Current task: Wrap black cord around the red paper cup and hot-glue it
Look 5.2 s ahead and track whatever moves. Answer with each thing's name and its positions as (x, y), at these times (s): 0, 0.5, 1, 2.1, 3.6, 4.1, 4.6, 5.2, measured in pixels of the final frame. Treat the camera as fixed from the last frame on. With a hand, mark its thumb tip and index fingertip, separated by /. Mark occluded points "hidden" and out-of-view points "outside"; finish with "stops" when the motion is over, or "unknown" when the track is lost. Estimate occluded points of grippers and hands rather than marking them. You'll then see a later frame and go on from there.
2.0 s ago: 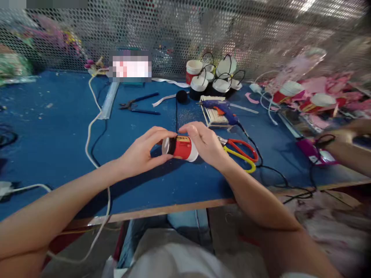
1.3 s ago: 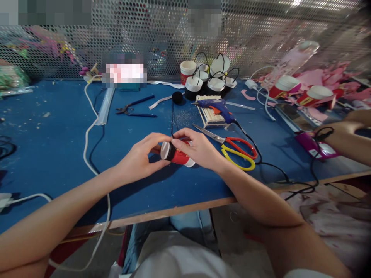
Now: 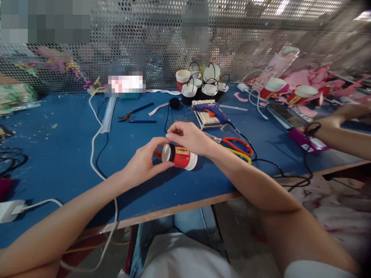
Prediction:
red paper cup: (180, 157) (179, 154) (178, 153) (172, 148) (172, 147) (173, 151) stops
blue hot glue gun: (213, 110) (213, 110) hidden (202, 138) (202, 146) (203, 140) (205, 142) (206, 142)
left hand: (173, 163)/(171, 144) (172, 164)/(172, 143) (170, 163)/(170, 141) (165, 153)/(163, 136) (165, 157)/(165, 136) stops
right hand: (166, 136)/(169, 138) (206, 115)/(198, 117) unknown

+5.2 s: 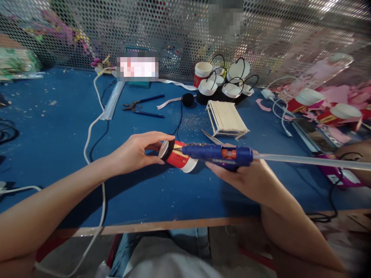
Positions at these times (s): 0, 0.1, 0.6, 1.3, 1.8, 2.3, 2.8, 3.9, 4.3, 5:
red paper cup: (178, 156) (178, 156) (179, 156) (178, 149) (178, 148) (178, 156) (179, 156) (178, 148) (178, 155) (180, 155)
blue hot glue gun: (220, 154) (218, 149) (220, 150) (214, 162) (214, 163) (218, 155) (219, 155) (213, 164) (218, 156) (240, 112)
right hand: (212, 164)/(207, 166) (215, 164)/(205, 165) (214, 163)/(206, 164) (209, 168)/(208, 168) (207, 170)/(211, 171) (210, 161)/(209, 161) (212, 162)/(207, 161) (207, 172)/(210, 173) (211, 162)/(209, 162) (226, 124)/(232, 125)

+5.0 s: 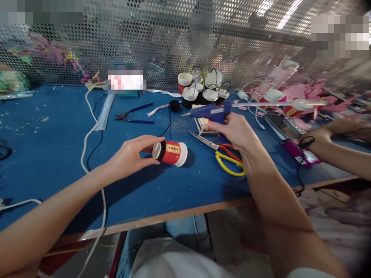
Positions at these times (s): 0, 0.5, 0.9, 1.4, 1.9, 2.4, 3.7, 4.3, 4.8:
red paper cup: (170, 153) (172, 156) (178, 165) (176, 163) (177, 166) (180, 166) (178, 164) (176, 161) (174, 163)
black cord: (169, 124) (169, 124) (168, 127) (178, 141) (178, 141) (177, 140) (172, 128) stops
left hand: (161, 162)/(164, 139) (161, 165)/(167, 142) (163, 170)/(174, 151) (165, 171)/(169, 144) (166, 174)/(171, 150) (166, 175)/(173, 151) (165, 169)/(172, 149) (162, 169)/(168, 149) (165, 165)/(166, 149)
right hand: (206, 123)/(212, 124) (207, 115)/(212, 116) (161, 134)/(163, 150) (179, 126)/(181, 135) (178, 125)/(182, 134) (172, 131)/(178, 139) (170, 138)/(177, 145) stops

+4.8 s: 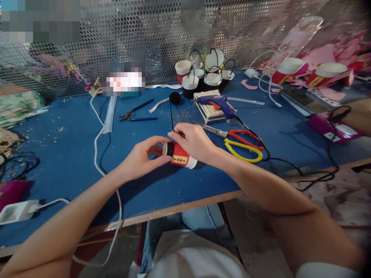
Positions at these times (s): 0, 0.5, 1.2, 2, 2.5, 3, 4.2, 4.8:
red paper cup: (180, 155) (179, 157) (187, 163) (177, 150) (175, 147) stops
blue hot glue gun: (220, 103) (220, 103) (220, 103) (216, 101) (214, 89) hidden (201, 138) (202, 137)
black cord: (172, 120) (171, 120) (168, 129) (167, 119) stops
left hand: (170, 159)/(170, 143) (171, 158)/(170, 144) (175, 171)/(181, 147) (169, 158)/(169, 139) (166, 154)/(166, 136) stops
right hand: (170, 133)/(180, 140) (169, 133)/(178, 140) (155, 109)/(161, 117) (219, 110)/(220, 111) (210, 111)/(215, 109) unknown

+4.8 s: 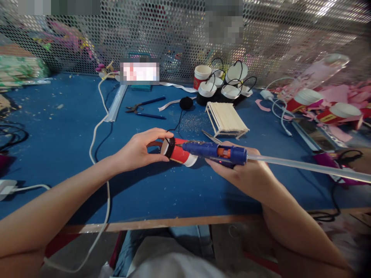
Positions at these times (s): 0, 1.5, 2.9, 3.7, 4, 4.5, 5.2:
red paper cup: (179, 153) (182, 155) (179, 147) (181, 152) (180, 151) (181, 155) (186, 162)
blue hot glue gun: (217, 152) hidden (212, 159) (221, 134) (242, 101) (242, 107) (240, 120)
black cord: (180, 122) (180, 122) (180, 122) (180, 122) (180, 122) (180, 122) (188, 129)
left hand: (169, 160)/(175, 137) (167, 161)/(179, 139) (170, 159)/(172, 135) (169, 162)/(175, 135) (169, 161)/(174, 134) (171, 166)/(177, 134) (174, 170)/(177, 134)

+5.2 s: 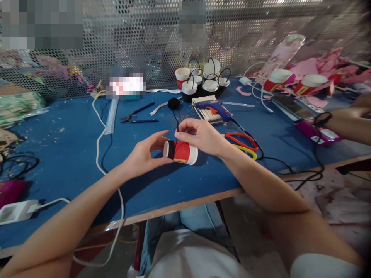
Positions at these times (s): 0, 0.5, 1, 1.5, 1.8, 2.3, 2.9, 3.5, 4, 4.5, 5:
red paper cup: (181, 152) (184, 154) (182, 156) (180, 158) (182, 157) (181, 156) (179, 159) (185, 162) (180, 152) (176, 147) (173, 144)
blue hot glue gun: (217, 109) (217, 109) (217, 109) (217, 109) (217, 109) (217, 109) (217, 109) (217, 109) (214, 105) (211, 97) (202, 128)
black cord: (177, 124) (177, 125) (177, 123) (174, 127) (175, 126) (174, 126) (172, 126) (165, 133) (174, 121) stops
left hand: (172, 161)/(169, 131) (173, 164)/(174, 143) (171, 166)/(176, 142) (174, 160)/(173, 150) (174, 165)/(174, 146) (174, 166)/(174, 143) (174, 160)/(173, 147) (176, 167)/(182, 147) (170, 158)/(173, 140) (168, 153)/(170, 135) (166, 151)/(167, 133)
right hand: (176, 134)/(179, 135) (176, 134)/(181, 137) (175, 138)/(179, 140) (174, 143)/(178, 145) (176, 140)/(179, 143) (176, 141)/(178, 144) (174, 144)/(175, 146) (161, 123)/(164, 126) (220, 109)/(221, 111) (211, 112)/(214, 107) (195, 141)/(204, 147)

